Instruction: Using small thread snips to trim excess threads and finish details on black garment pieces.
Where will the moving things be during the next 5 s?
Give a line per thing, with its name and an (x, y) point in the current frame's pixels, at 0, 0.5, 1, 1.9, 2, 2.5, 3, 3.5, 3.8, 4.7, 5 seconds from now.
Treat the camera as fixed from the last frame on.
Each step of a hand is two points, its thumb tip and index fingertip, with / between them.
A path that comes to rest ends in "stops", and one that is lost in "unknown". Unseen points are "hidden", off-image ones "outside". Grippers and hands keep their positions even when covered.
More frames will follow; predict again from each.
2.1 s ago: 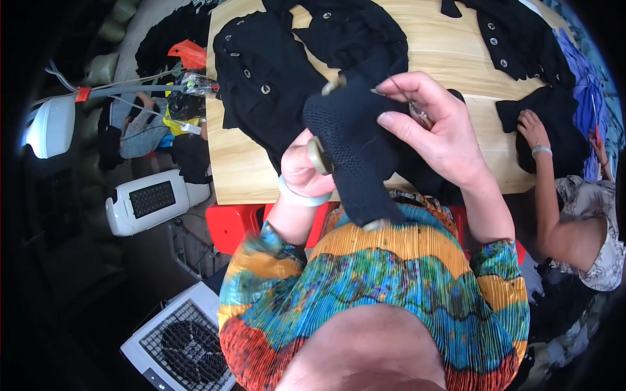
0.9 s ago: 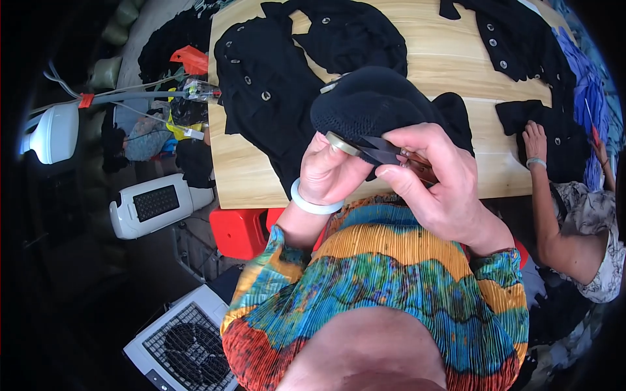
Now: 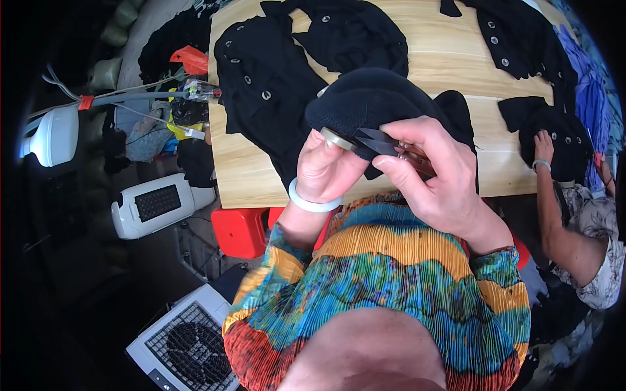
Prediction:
small thread snips: (393, 148) (393, 143) (397, 143) (477, 61) (485, 61) (432, 145) (411, 124) (424, 132) (427, 125) (414, 158) (481, 123)
black buttoned cardigan: (381, 106) (385, 103) (390, 99) (392, 135) (394, 133) (372, 124) (387, 125) (387, 125) (390, 140) (402, 124) (403, 127)
left hand: (327, 143)/(355, 102) (317, 147)/(360, 99) (325, 147)/(364, 101) (325, 142)/(363, 98) (298, 141)/(349, 98) (297, 93)/(332, 74) (320, 87)/(356, 78) (351, 139)/(366, 118) (339, 147)/(372, 111) (370, 150)/(380, 137) (359, 134)/(376, 108)
right hand: (384, 161)/(393, 133) (384, 154)/(396, 128) (384, 157)/(398, 127) (427, 70)/(430, 59) (450, 61)/(450, 50) (406, 160)/(410, 104) (393, 129)/(398, 115) (402, 133)/(407, 118) (396, 145)/(398, 128) (416, 147)/(404, 137) (438, 117)/(437, 100)

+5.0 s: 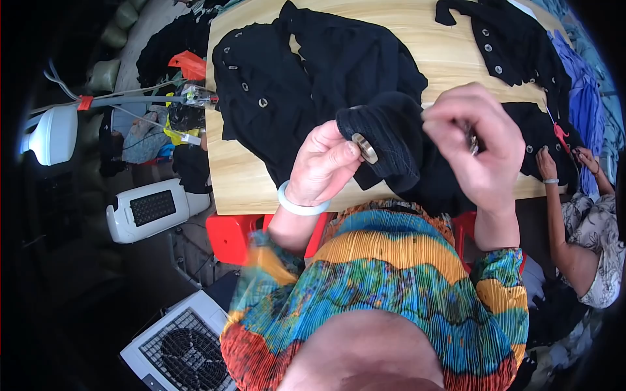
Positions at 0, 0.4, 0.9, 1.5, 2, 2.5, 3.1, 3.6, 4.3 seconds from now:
small thread snips: (472, 139) (406, 145) (409, 137) (447, 211) (414, 180) (410, 169) (459, 129) (411, 178) (442, 110)
black buttoned cardigan: (396, 142) (402, 171) (406, 163) (406, 152) (394, 143) (392, 135) (400, 144) (401, 134) (425, 167)
left hand: (354, 148)/(370, 123) (367, 113)/(366, 120) (362, 124)/(363, 123) (367, 176)/(376, 152) (359, 177)/(368, 150) (363, 172)/(370, 145) (348, 165)/(359, 125) (367, 163)/(376, 128) (430, 240)/(428, 223)
right hand: (431, 133)/(430, 116) (413, 132)/(401, 114) (421, 120)/(410, 110) (424, 230)/(439, 186) (406, 193)/(413, 171) (398, 183)/(409, 162) (430, 149)/(446, 117) (420, 162)/(404, 146) (425, 114)/(423, 106)

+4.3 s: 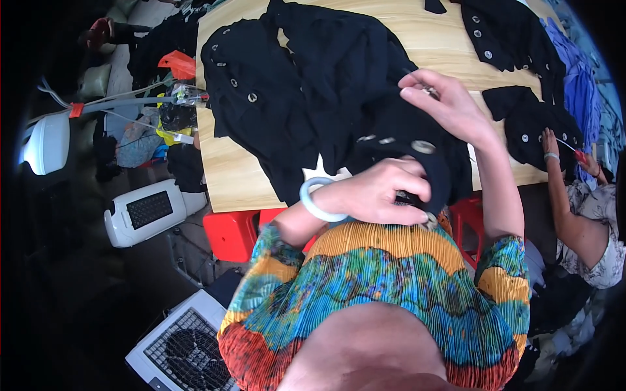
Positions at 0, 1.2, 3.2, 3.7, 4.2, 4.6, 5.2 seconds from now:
small thread snips: (425, 89) hidden hidden hidden (329, 81) (433, 96) (396, 162)
black buttoned cardigan: (411, 147) (404, 179) (252, 90) (213, 93) (278, 84) stops
black buttoned cardigan: (347, 61) (347, 61) (394, 7) (503, 146) (381, 122) (366, 126) (365, 110)
left hand: (420, 221)/(417, 204) (417, 185)/(434, 147) (165, 70)/(160, 73) (105, 45)/(110, 60) (357, 111)/(349, 82) (298, 100)/(314, 94) (300, 41)/(333, 35)
right hand: (408, 94)/(406, 87) (393, 253)/(377, 221) unknown

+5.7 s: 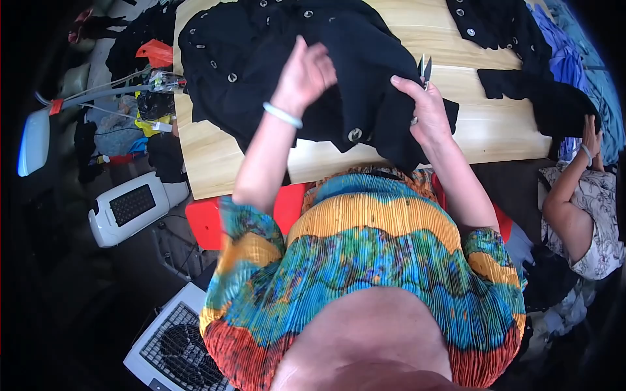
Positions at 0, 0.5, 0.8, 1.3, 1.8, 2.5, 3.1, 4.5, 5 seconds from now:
small thread snips: (424, 78) (490, 38) (483, 39) (417, 64) (423, 57) (406, 93) (420, 40) (386, 128) (406, 101)
black buttoned cardigan: (377, 88) (405, 80) (386, 96) (395, 119) (390, 122) (378, 98) (394, 95) (377, 88) (372, 87)
left hand: (304, 37)/(337, 43) (345, 113)/(348, 99) (336, 107)/(343, 78) (360, 105)/(362, 83) (321, 98)/(369, 74) (308, 70)/(347, 58) (339, 118)/(363, 93) (330, 132)/(336, 82) (326, 128)/(332, 77)
right hand: (397, 79)/(394, 72) (458, 45)/(450, 36) (451, 37)/(455, 22) (386, 87)/(377, 66) (382, 79)/(377, 51) (376, 116)/(370, 72) (381, 56)/(377, 47) (381, 143)/(389, 108) (394, 123)/(403, 97)

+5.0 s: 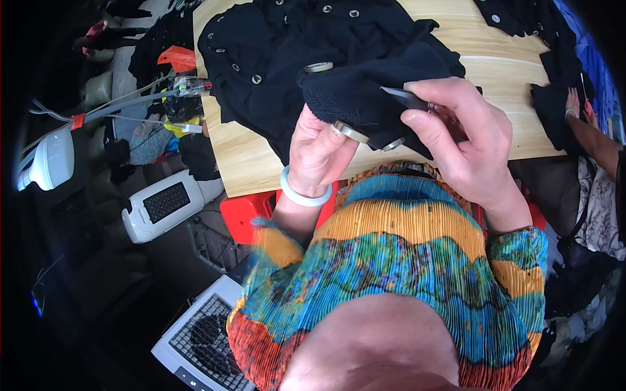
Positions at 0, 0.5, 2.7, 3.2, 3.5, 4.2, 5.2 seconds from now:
small thread snips: (416, 102) (392, 124) (334, 135) (355, 123) (353, 125) (334, 14) (369, 108)
black buttoned cardigan: (381, 88) (387, 83) (319, 104) (320, 140) (334, 143) (351, 115) (337, 103)
left hand: (337, 134)/(340, 81) (337, 136)/(336, 84) (293, 151)/(305, 110) (271, 161)/(302, 101) (253, 124)/(260, 98) (315, 117)/(315, 86) (270, 103)/(301, 69)
right hand: (405, 126)/(411, 97) (391, 139)/(395, 106) (341, 144)/(332, 116) (344, 152)/(329, 95) (335, 146)/(325, 110) (304, 48)/(312, 36) (340, 138)/(332, 82)

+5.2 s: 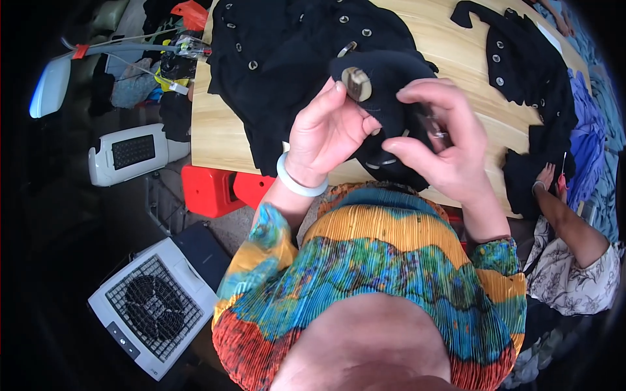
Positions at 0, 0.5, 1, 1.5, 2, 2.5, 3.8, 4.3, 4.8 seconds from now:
small thread snips: (431, 125) (433, 124) (445, 101) (461, 92) (469, 100) (450, 138) (440, 136) stops
black buttoned cardigan: (391, 108) (410, 114) (418, 121) (421, 122) (422, 113) (429, 106) stops
left hand: (334, 81)/(369, 64) (362, 76)/(382, 69) (384, 79)/(408, 76) (388, 91)/(410, 84) (388, 110)/(406, 85) (393, 126)/(407, 95) (392, 130)/(403, 92) (392, 123)/(404, 91) (390, 123)/(404, 92)
right hand: (393, 138)/(411, 92) (415, 116)/(421, 99) (424, 101)/(430, 101) (436, 90)/(443, 89) (452, 112)/(465, 86) (439, 150)/(449, 131) (430, 150)/(442, 128) stops

